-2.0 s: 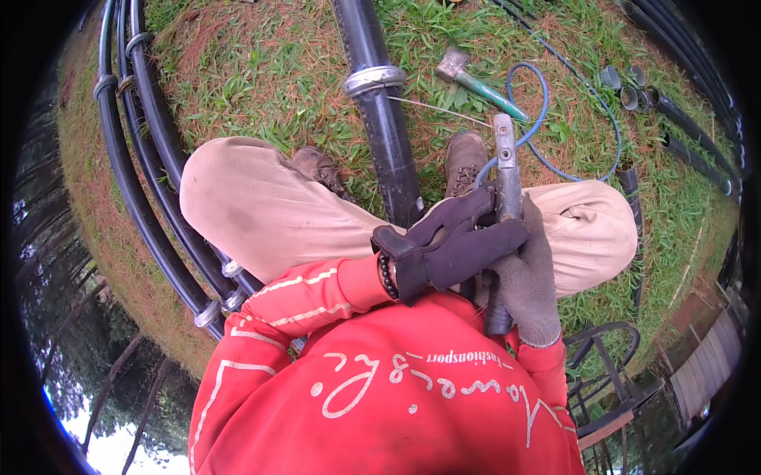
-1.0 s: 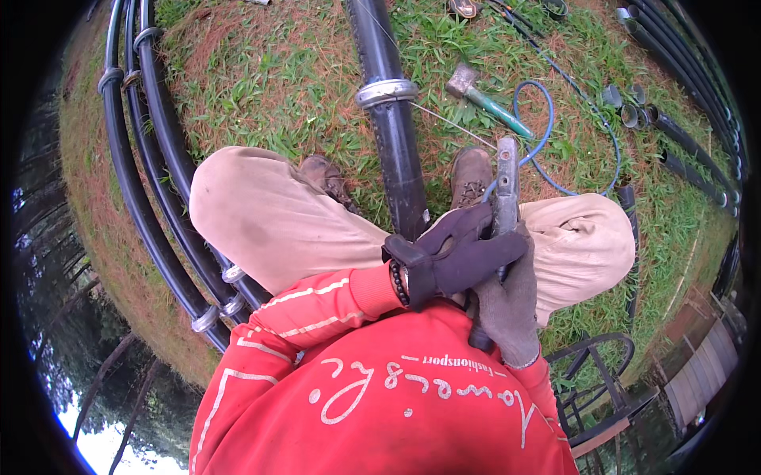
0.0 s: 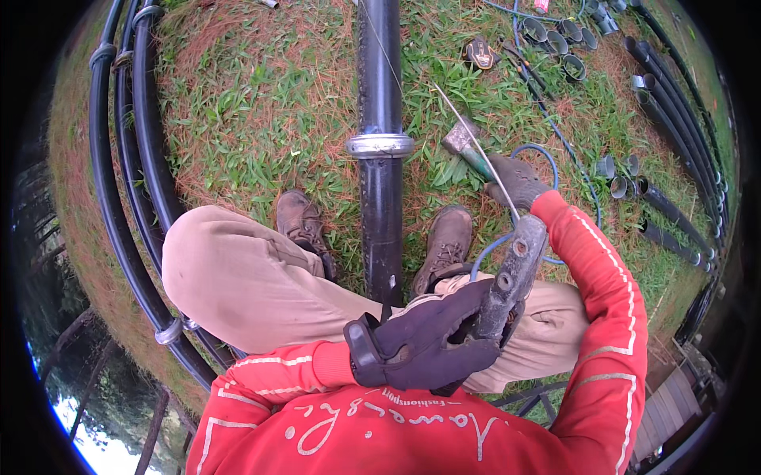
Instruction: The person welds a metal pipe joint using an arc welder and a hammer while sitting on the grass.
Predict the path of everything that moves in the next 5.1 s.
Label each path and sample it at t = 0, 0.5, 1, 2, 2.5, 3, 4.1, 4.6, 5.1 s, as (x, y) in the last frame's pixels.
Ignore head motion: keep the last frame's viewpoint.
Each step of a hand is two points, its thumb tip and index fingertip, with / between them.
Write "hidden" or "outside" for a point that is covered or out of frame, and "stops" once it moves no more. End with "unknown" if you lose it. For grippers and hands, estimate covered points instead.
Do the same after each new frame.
welding electrode holder with rod: (503, 293) (502, 268) (501, 267) (503, 251) (542, 239) (502, 274) (491, 268) stops
green-handled hammer: (478, 160) (476, 147) (468, 133) (469, 175) stops
left hand: (489, 354)/(504, 296) (492, 330)/(495, 267) (497, 328)/(491, 270) (498, 335)/(506, 259) (523, 331)/(536, 267) (517, 320)/(531, 315) (517, 298)/(529, 323) (520, 309)/(518, 325) (517, 303)/(523, 319)
right hand: (492, 188)/(495, 167) (488, 164)/(485, 144) (474, 159)/(467, 131) (522, 224)/(521, 183) (514, 340)/(587, 272) (537, 316)/(578, 255) (522, 309)/(556, 249) stops

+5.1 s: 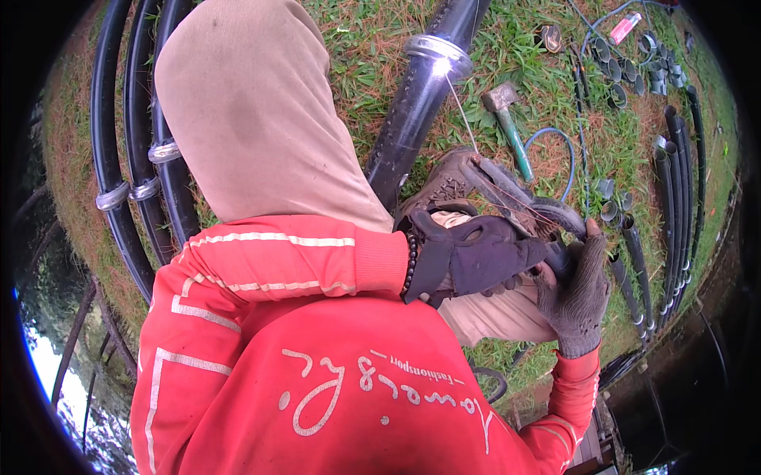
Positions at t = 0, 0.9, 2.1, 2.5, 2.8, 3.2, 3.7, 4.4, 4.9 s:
welding electrode holder with rod: (523, 211) (524, 211) (548, 191) (504, 224) (591, 180) (514, 222) (578, 169) (533, 212) (532, 201)
left hand: (546, 247)/(532, 272) (546, 257)/(535, 278) (550, 255)/(547, 260) (529, 294)/(522, 274) (529, 284)/(517, 252) (519, 305)/(517, 270) (516, 281)/(514, 243) (534, 286)/(537, 234) (541, 282)/(547, 225)
right hand: (535, 265)/(592, 216) (535, 266)/(590, 217) (555, 250)/(602, 207) (560, 261)/(560, 220) (579, 239)/(604, 202) (563, 239)/(569, 229) (577, 242)/(591, 197) (561, 251)/(596, 214) (557, 240)/(592, 199)

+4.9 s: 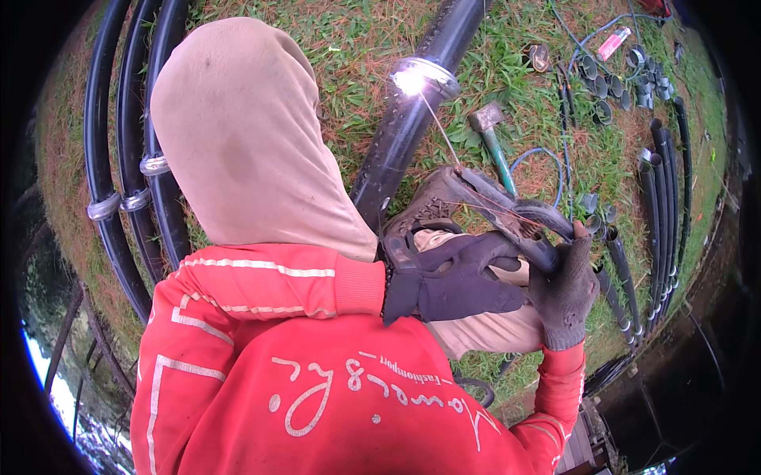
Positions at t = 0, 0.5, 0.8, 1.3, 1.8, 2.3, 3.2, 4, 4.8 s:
left hand: (521, 299)/(528, 244) (518, 303)/(524, 247) (512, 313)/(523, 254) stops

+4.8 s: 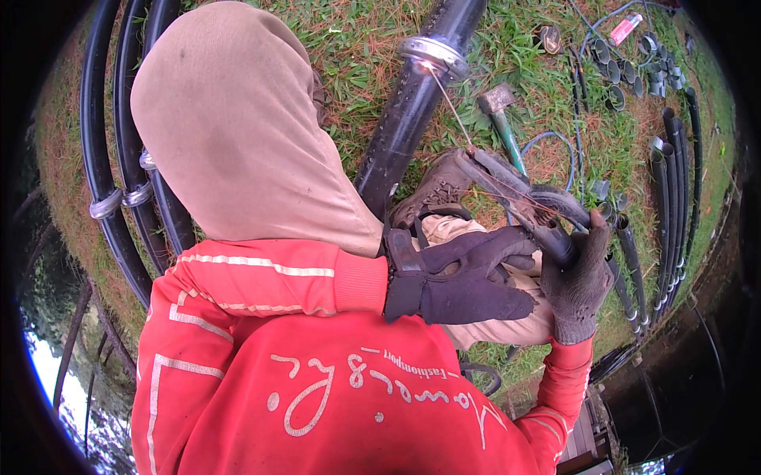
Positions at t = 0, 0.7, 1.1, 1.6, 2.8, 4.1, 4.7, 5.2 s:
welding electrode holder with rod: (528, 205) (527, 208) (527, 208) (528, 206) (617, 174) (608, 140) (630, 145) (619, 143)
left hand: (524, 309)/(536, 242) (524, 312)/(538, 249) (523, 312)/(541, 246) (521, 314)/(544, 253) (507, 301)/(518, 224) (488, 200)/(483, 154) (483, 198)/(480, 157) (484, 194)/(478, 156)
right hand: (556, 247)/(589, 209) (556, 253)/(590, 211) (553, 247)/(588, 211) (555, 250)/(589, 210) (609, 241)/(641, 210) (629, 191)/(644, 165) (633, 194)/(652, 175) (633, 192)/(651, 169)

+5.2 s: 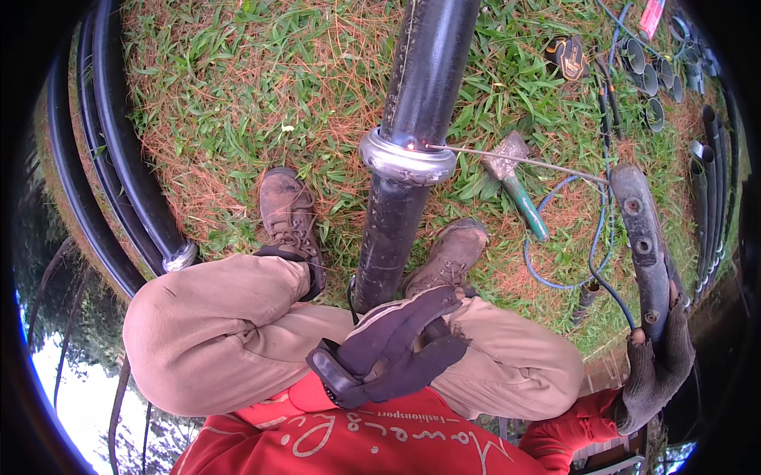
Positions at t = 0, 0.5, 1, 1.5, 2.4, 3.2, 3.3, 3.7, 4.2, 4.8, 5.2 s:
welding electrode holder with rod: (646, 247) (641, 246) (640, 239) (591, 296) (643, 228) (637, 227) (637, 227) (610, 234) (571, 372) (628, 217) (630, 231)
right hand: (638, 329)/(676, 286) (636, 327)/(673, 284) (637, 318)/(668, 274) (636, 325)/(669, 297) (636, 308)/(669, 269) (635, 308)/(666, 271) (634, 309)/(665, 271) (617, 301)/(629, 277) (631, 333)/(667, 308) (623, 296)/(654, 261) (622, 307)/(651, 273)

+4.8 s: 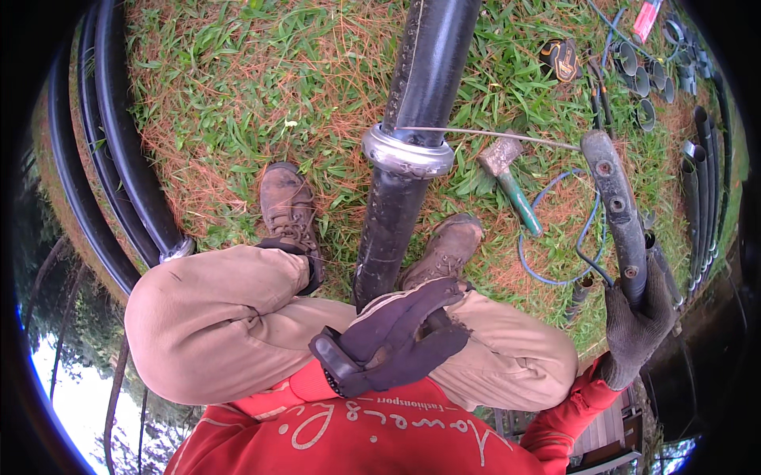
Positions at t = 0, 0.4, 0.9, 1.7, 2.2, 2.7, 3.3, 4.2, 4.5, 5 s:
welding electrode holder with rod: (621, 214) (622, 227) (621, 228) (545, 320) (595, 257) (596, 266) (602, 264) (600, 259) (598, 258) (612, 261)
right hand: (616, 288)/(646, 255) (615, 299)/(643, 267) (616, 301)/(643, 268) (618, 301)/(643, 278) (587, 317)/(613, 291) (585, 325)/(607, 305) (586, 326)/(605, 305) (588, 319)/(601, 308) (583, 320)/(602, 302) (590, 319)/(604, 311)

